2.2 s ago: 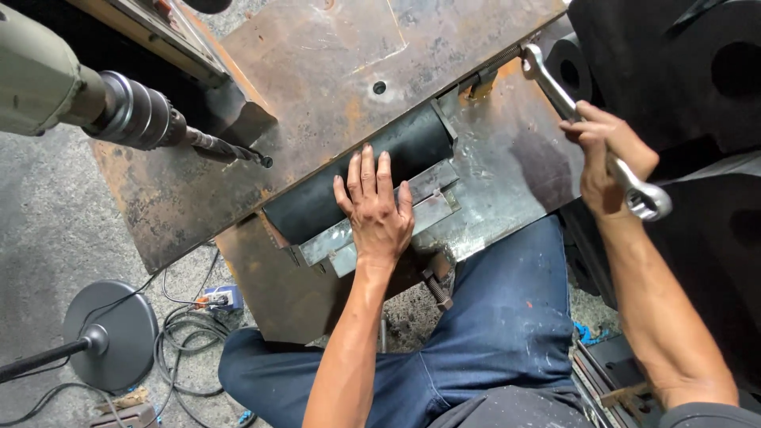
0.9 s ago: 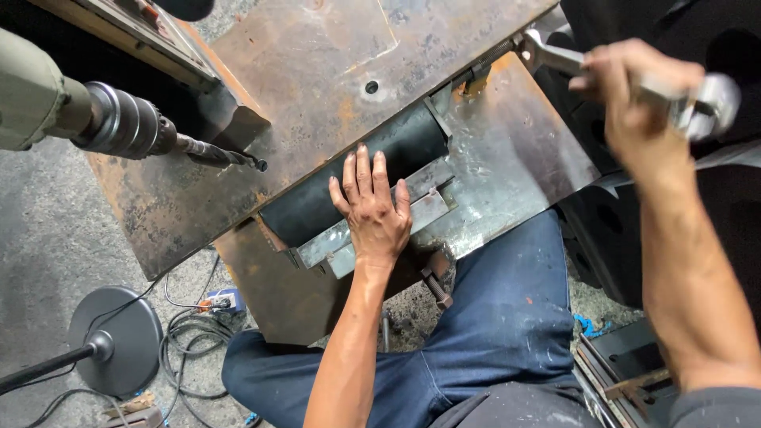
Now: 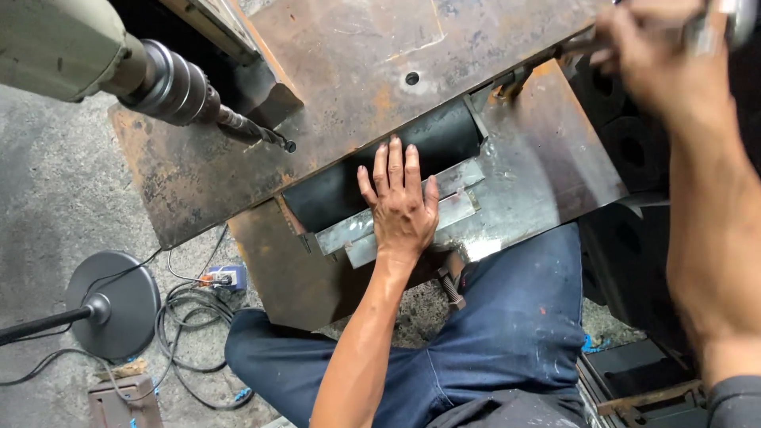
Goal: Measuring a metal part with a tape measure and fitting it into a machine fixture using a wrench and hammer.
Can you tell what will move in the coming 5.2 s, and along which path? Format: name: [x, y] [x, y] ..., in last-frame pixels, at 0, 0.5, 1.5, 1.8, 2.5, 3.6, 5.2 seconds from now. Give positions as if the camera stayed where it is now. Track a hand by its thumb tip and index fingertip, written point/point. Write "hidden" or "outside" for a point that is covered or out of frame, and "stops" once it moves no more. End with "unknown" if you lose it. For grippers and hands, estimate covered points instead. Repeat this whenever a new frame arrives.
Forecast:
large silver combination wrench: [642, 33] [640, 125] [641, 105] [641, 100] [583, 148] [618, 147] [643, 83]
right hand: [611, 16]/[601, 32] [634, 109]/[616, 108] unknown

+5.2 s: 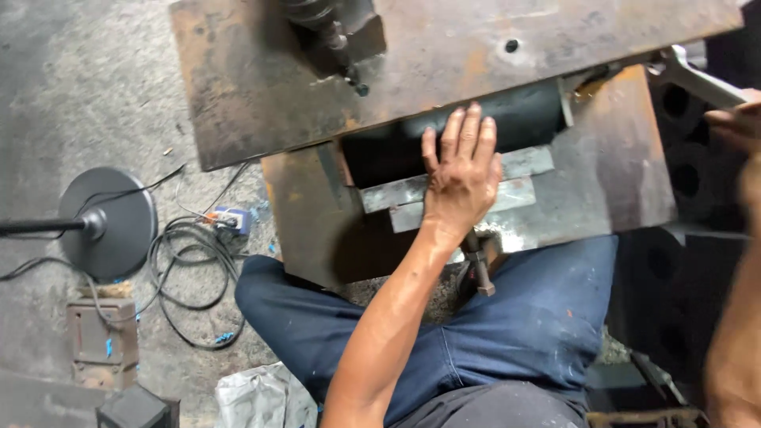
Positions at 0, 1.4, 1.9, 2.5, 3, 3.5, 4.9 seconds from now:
large silver combination wrench: [740, 101] [654, 135] [733, 104] [750, 48] [738, 37] hidden [579, 257]
long dark hex-head clamp bolt: [479, 267] [479, 267] [479, 267] [479, 267] [479, 267] [479, 267] [477, 241]
rusty fixture adjusting bolt: [625, 63] [648, 41] [657, 40] [639, 51] [633, 58] hidden hidden
left hand: [498, 156]/[488, 119] [499, 153]/[489, 114] [497, 155]/[489, 116] [501, 161]/[491, 119] [504, 158]/[495, 120] [462, 273]/[462, 262] [463, 269]/[496, 275]
right hand: outside/[720, 115] [635, 132]/[634, 136] [697, 89]/[695, 95] [711, 45]/[709, 60] [731, 29]/[714, 45] unknown

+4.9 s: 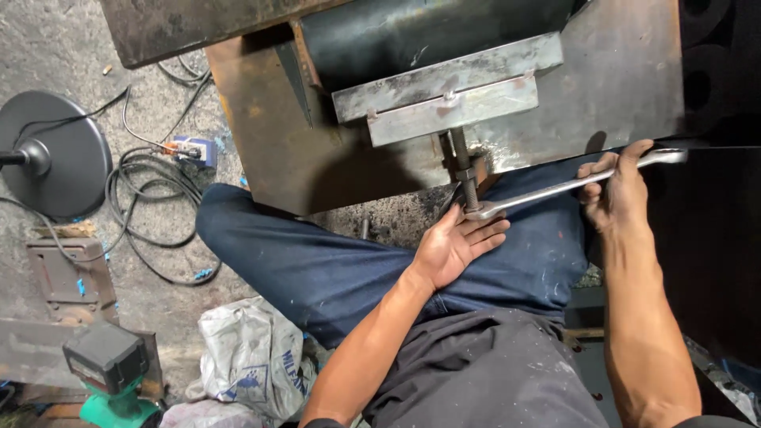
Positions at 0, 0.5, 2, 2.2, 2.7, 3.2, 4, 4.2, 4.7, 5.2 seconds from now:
large silver combination wrench: [577, 183] [620, 236] [579, 195] [581, 195] [564, 195] [613, 218] [601, 185] [616, 226] [583, 210] [608, 235]
long dark hex-head clamp bolt: [466, 176] [467, 168] [457, 186] [458, 187] [462, 183] [472, 170] [470, 168] [471, 177] [467, 188] [471, 197]
left hand: [454, 200]/[490, 204] [451, 193]/[490, 198] [456, 195]/[493, 198] [453, 203]/[485, 204] [461, 206]/[493, 206] [463, 193]/[504, 196] [459, 193]/[498, 194] [465, 200]/[503, 202] [464, 214]/[489, 214] [466, 226]/[497, 225]
right hand: [660, 137]/[615, 164] [692, 225]/[659, 252] [622, 165]/[590, 198] [600, 188]/[613, 206] [561, 205]/[573, 183] [611, 233]/[603, 204] [584, 200]/[588, 184] [608, 238]/[600, 218] [560, 224]/[577, 206] [583, 242]/[584, 227]

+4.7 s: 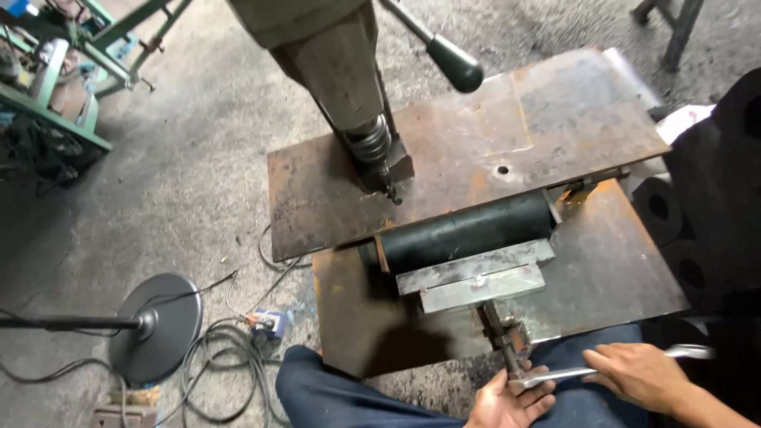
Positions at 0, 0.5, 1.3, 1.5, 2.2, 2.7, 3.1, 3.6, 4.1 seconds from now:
large silver combination wrench: [606, 367] [638, 396] [637, 426] [637, 421] [608, 371] [632, 388] [635, 388] [634, 413] [612, 396]
long dark hex-head clamp bolt: [503, 345] [508, 355] [507, 354] [504, 351] [504, 351] [501, 342] [504, 344] [504, 337] [497, 330]
left hand: [502, 366]/[525, 367] [505, 378]/[534, 379] [509, 378]/[534, 378] [507, 375]/[530, 376] [501, 377]/[525, 371] [500, 370]/[525, 365] [502, 370]/[531, 365] [497, 364]/[523, 361] [489, 356]/[514, 355]
right hand: [590, 380]/[601, 364] [616, 401]/[614, 387] [610, 423]/[596, 393] [628, 421]/[638, 409] [601, 377]/[624, 371] [634, 405]/[657, 395] [640, 403]/[661, 391] [650, 425]/[645, 408] [625, 401]/[622, 377]

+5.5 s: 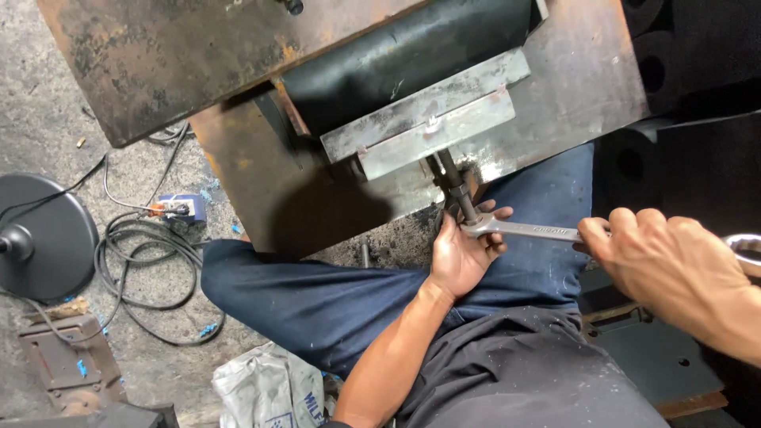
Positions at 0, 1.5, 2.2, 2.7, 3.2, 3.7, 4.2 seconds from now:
large silver combination wrench: [606, 239] [607, 220] [600, 206] [612, 219] [594, 208] [585, 187] [608, 244]
right hand: [613, 241]/[618, 227] [605, 208]/[633, 214] [591, 217]/[608, 199] [627, 230]/[626, 218] [595, 207]/[618, 209] [585, 192]/[601, 179] [640, 258]/[631, 234]

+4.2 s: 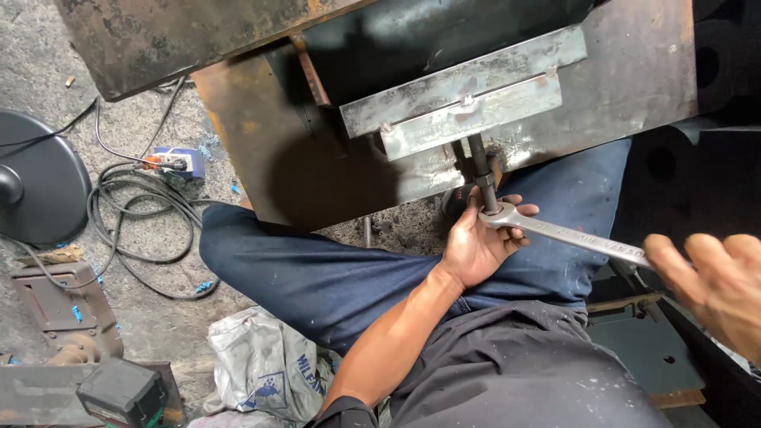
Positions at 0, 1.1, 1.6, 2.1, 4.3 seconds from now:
large silver combination wrench: [636, 254] [649, 184] [653, 274] [635, 267] [655, 226]
left hand: [472, 192]/[519, 200] [470, 191]/[515, 192] [461, 187]/[517, 196] [466, 187]/[517, 196] [475, 183]/[536, 197]
right hand: [669, 273]/[663, 246] [666, 200]/[686, 182] [688, 298]/[700, 300] [665, 286]/[713, 282] [723, 236]/[728, 243]

